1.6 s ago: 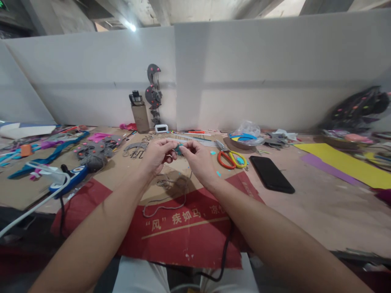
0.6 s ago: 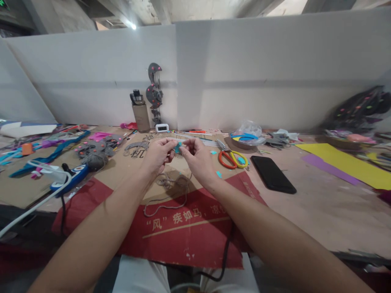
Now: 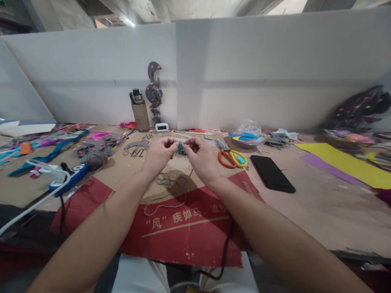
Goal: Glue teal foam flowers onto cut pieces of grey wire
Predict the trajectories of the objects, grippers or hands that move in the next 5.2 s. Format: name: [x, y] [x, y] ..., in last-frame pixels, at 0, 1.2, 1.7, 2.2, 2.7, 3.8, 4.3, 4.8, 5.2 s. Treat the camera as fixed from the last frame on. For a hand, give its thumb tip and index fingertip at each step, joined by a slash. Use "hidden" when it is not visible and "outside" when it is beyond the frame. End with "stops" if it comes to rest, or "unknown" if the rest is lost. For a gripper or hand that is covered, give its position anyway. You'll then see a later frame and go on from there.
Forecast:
left hand: [179, 143]/[180, 146] [181, 148]/[180, 150] [182, 146]/[179, 149] [184, 148]/[180, 149] [178, 150]/[178, 151] [179, 151]/[181, 150] [179, 151]/[180, 154] [182, 150]/[181, 152] [183, 152]/[181, 155]
right hand: [184, 146]/[184, 146] [184, 150]/[186, 154] [184, 147]/[186, 152] [185, 149]/[185, 152] [182, 148]/[182, 152] [185, 154]/[185, 155] stops

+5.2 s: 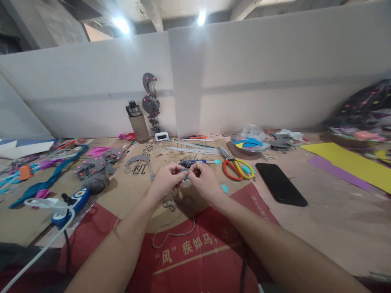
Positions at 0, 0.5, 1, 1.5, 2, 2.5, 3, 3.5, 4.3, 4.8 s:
teal foam flower: [186, 173] [183, 167] [172, 164] [151, 151] [163, 153] stops
piece of grey wire: [185, 234] [185, 234] [184, 234] [158, 233] stops
blue hot glue gun: [194, 163] [194, 163] [194, 163] [194, 163] [196, 165] [193, 154] [187, 159] stops
left hand: [188, 172]/[186, 174] [181, 167]/[180, 168] [173, 161]/[173, 162] [149, 148]/[146, 150] [160, 152]/[159, 151] [161, 152]/[160, 151] [161, 152]/[159, 152] [163, 154]/[163, 154] stops
right hand: [191, 173]/[192, 175] [187, 170]/[187, 168] [181, 177]/[177, 178] [188, 176]/[187, 179] [202, 170]/[203, 169] [191, 169]/[189, 163] [187, 171]/[184, 168] [186, 172]/[183, 171] [186, 172]/[183, 169] [185, 173]/[182, 167]

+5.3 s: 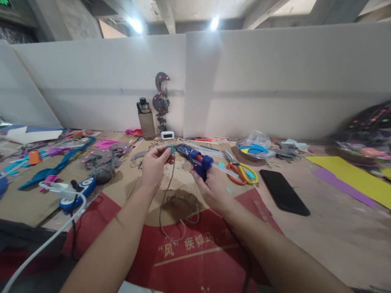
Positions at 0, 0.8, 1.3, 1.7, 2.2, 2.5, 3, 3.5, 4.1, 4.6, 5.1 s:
teal foam flower: [172, 150] [172, 150] [172, 151] [176, 153] [182, 158] [184, 158] [186, 161] [187, 163] [188, 164] [187, 166] [188, 170]
piece of grey wire: [161, 227] [161, 227] [161, 227] [161, 225] [162, 227] [166, 226] [179, 219] [182, 219] stops
blue hot glue gun: [197, 158] [197, 158] [197, 158] [204, 159] [210, 167] hidden hidden hidden hidden hidden hidden
left hand: [172, 149]/[170, 149] [172, 149]/[170, 149] [173, 150]/[171, 150] [175, 153]/[174, 152] [181, 157]/[182, 157] [185, 157]/[184, 157] [187, 158]/[186, 158] [186, 161]/[186, 161] [186, 163]/[186, 164] [186, 163]/[186, 164] [188, 168]/[188, 169]
right hand: [194, 170]/[190, 166] [194, 170]/[191, 170] [193, 171]/[190, 170] [205, 167]/[207, 169] [187, 163]/[193, 159] [188, 160]/[189, 160] [192, 160]/[190, 161] [191, 159]/[191, 160] [190, 161]/[191, 163] [190, 162]/[190, 165] [191, 168]/[193, 171]

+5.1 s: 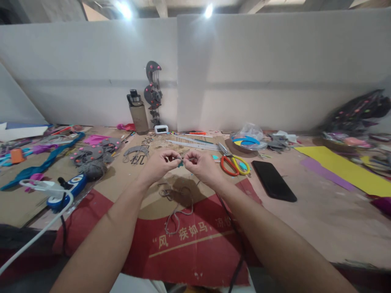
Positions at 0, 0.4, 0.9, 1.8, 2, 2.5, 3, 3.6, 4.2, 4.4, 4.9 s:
teal foam flower: [181, 163] [183, 167] [183, 165] [180, 159] [181, 159] [182, 159] [182, 160] [183, 161] [182, 164] [180, 162] [161, 150]
piece of grey wire: [177, 212] [177, 213] [176, 213] [177, 211] [177, 210] [177, 210] [177, 211] [177, 211] [178, 212] [178, 212] [185, 205]
left hand: [181, 161]/[181, 163] [181, 165]/[185, 163] [179, 167]/[183, 168] [181, 156]/[179, 157] [182, 156]/[180, 155] [181, 156]/[179, 156] [183, 158]/[181, 158] [185, 159]/[183, 158] [185, 158]/[182, 161] [183, 156]/[179, 159] [161, 145]/[157, 148]

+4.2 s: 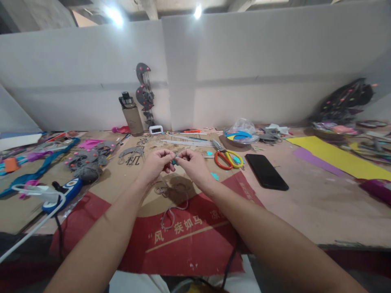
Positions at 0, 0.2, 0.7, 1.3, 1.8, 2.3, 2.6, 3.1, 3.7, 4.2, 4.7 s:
teal foam flower: [174, 161] [172, 159] [154, 149] [122, 144] [141, 143] [174, 153] [174, 157] [176, 158] [175, 152] [168, 145] [153, 138]
piece of grey wire: [172, 208] [172, 208] [179, 201] [171, 196] [163, 204] [163, 207] stops
left hand: [177, 155]/[175, 159] [174, 153]/[171, 157] [152, 144]/[150, 148] [118, 143]/[117, 145] [137, 141]/[135, 143] [174, 152]/[173, 153] [176, 152]/[173, 155] [174, 152]/[177, 154] [173, 152]/[174, 151] [165, 145]/[163, 143] [150, 138]/[148, 138]
right hand: [176, 158]/[179, 160] [174, 158]/[176, 159] [178, 151]/[178, 156] [203, 161]/[198, 172] [165, 177]/[169, 183] [175, 153]/[177, 153] [177, 155]/[179, 158] [179, 155]/[181, 159] [174, 157]/[177, 154] [172, 161]/[175, 170] unknown

